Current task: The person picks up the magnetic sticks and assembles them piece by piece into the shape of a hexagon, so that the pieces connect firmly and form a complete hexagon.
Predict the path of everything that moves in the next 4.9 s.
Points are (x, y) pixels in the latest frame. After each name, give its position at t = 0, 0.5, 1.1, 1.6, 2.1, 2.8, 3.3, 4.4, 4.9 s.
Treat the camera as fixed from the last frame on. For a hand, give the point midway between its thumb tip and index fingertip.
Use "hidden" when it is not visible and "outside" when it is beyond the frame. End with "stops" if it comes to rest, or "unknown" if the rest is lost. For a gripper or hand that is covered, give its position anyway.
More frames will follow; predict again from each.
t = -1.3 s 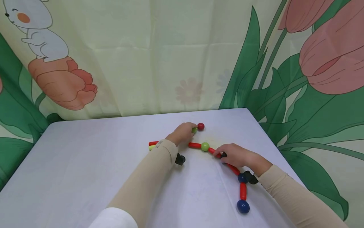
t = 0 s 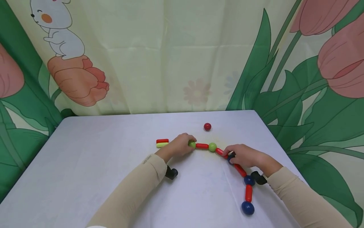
magnetic stick and ball chain: (235, 163) (234, 161) (234, 162) (237, 164) (244, 171) (247, 175) stops
green magnetic ball: (192, 145) (192, 146) (193, 146) (198, 145) (207, 144) (211, 145) stops
light green magnetic stick: (162, 145) (162, 145) (162, 145) hidden hidden (164, 145) (172, 149) (199, 143) (202, 143)
red magnetic stick: (202, 146) (203, 147) (204, 147) (208, 147) (217, 147) (221, 149) stops
left hand: (197, 146) (197, 147) (196, 146) (188, 143) (184, 142) (164, 146) (172, 149) (200, 142) (202, 142)
right hand: (228, 161) (230, 159) (219, 152) (220, 151) (228, 154) (232, 156) stops

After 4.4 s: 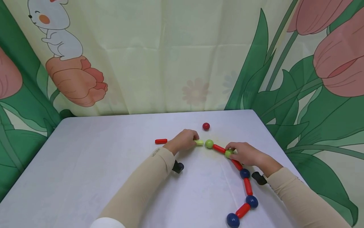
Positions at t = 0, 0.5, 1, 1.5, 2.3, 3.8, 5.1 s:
red magnetic ball: (206, 127) (206, 127) (206, 127) (207, 127) (192, 129) (188, 143) (188, 143)
red magnetic stick: (161, 141) (161, 141) (161, 141) (161, 141) (161, 141) (161, 141) (169, 149)
left hand: (198, 142) (201, 142) (208, 129) (210, 128) (195, 131) (190, 143) (168, 151)

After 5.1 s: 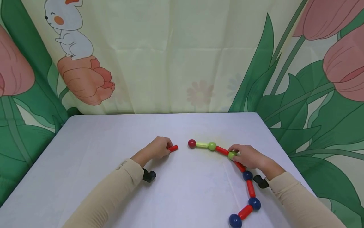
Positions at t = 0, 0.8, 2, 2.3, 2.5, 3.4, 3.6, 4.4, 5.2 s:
magnetic stick and ball chain: (247, 175) (247, 175) (241, 172) (234, 163) (228, 156) (222, 151) (220, 150) (202, 158) (198, 158)
green magnetic ball: (212, 146) (212, 146) (205, 147) (197, 144) (192, 143) (187, 144) (186, 146) (182, 149) (180, 152)
light green magnetic stick: (202, 145) (202, 145) (194, 146) (187, 146) (182, 147) (182, 150) (181, 153) (179, 157) (179, 159)
red magnetic ball: (192, 144) (192, 144) (184, 145) (177, 148) (174, 152) (175, 160) (175, 164) (177, 169) (178, 172)
red magnetic stick: (173, 149) (182, 148) (176, 148) (170, 154) (169, 160) (175, 170) (178, 174) (187, 175) (189, 175)
red magnetic stick: (222, 151) (222, 151) (215, 150) (206, 146) (201, 143) (197, 141) (194, 142) (189, 143) (187, 145)
left hand: (172, 151) (182, 150) (176, 151) (172, 156) (172, 163) (177, 166) (179, 170) (182, 174) (183, 179)
right hand: (232, 157) (232, 157) (243, 174) (237, 164) (232, 157) (231, 177) (229, 177) (220, 173) (216, 172)

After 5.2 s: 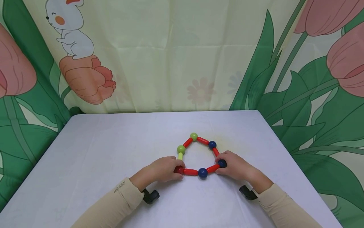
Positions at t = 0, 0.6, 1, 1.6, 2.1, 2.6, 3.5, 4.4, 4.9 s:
magnetic stick and ball chain: (200, 156) (199, 156) (199, 156) (194, 162) (193, 165) (195, 165) (197, 165) stops
green magnetic ball: (181, 149) (180, 152) (180, 152) (176, 166) (178, 172) (186, 181) (191, 183) stops
light green magnetic stick: (180, 156) (180, 159) (180, 159) (182, 172) (187, 180) (199, 184) (204, 185) stops
red magnetic ball: (179, 170) (180, 173) (180, 173) (192, 187) (198, 189) (211, 188) (217, 187) stops
red magnetic stick: (191, 172) (192, 173) (192, 173) (200, 178) (204, 178) (212, 176) (214, 175) (217, 174) (217, 173)
red magnetic stick: (188, 143) (186, 144) (186, 144) (176, 156) (175, 162) (179, 171) (184, 175) stops
left hand: (185, 176) (186, 178) (186, 178) (195, 192) (183, 158) (180, 162) (187, 164) (185, 161) (182, 162)
right hand: (217, 169) (217, 166) (217, 166) (217, 156) (212, 163) (212, 162) (209, 163) (219, 160) (217, 160)

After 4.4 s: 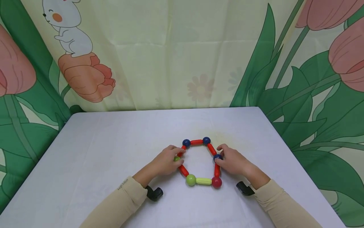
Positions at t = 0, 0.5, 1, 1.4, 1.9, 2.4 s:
green magnetic ball: (191, 180) (191, 180) (192, 181) (193, 182) (189, 184) (183, 183)
light green magnetic stick: (204, 181) (204, 181) (205, 182) (207, 183) (202, 184) (196, 182)
red magnetic ball: (216, 182) (217, 182) (219, 183) (220, 183) (216, 183) (209, 182)
red magnetic stick: (217, 170) (217, 170) (218, 171) (218, 171) (215, 170) (209, 170)
right hand: (219, 157) (217, 157) (217, 157) (217, 157) (213, 155) (207, 158)

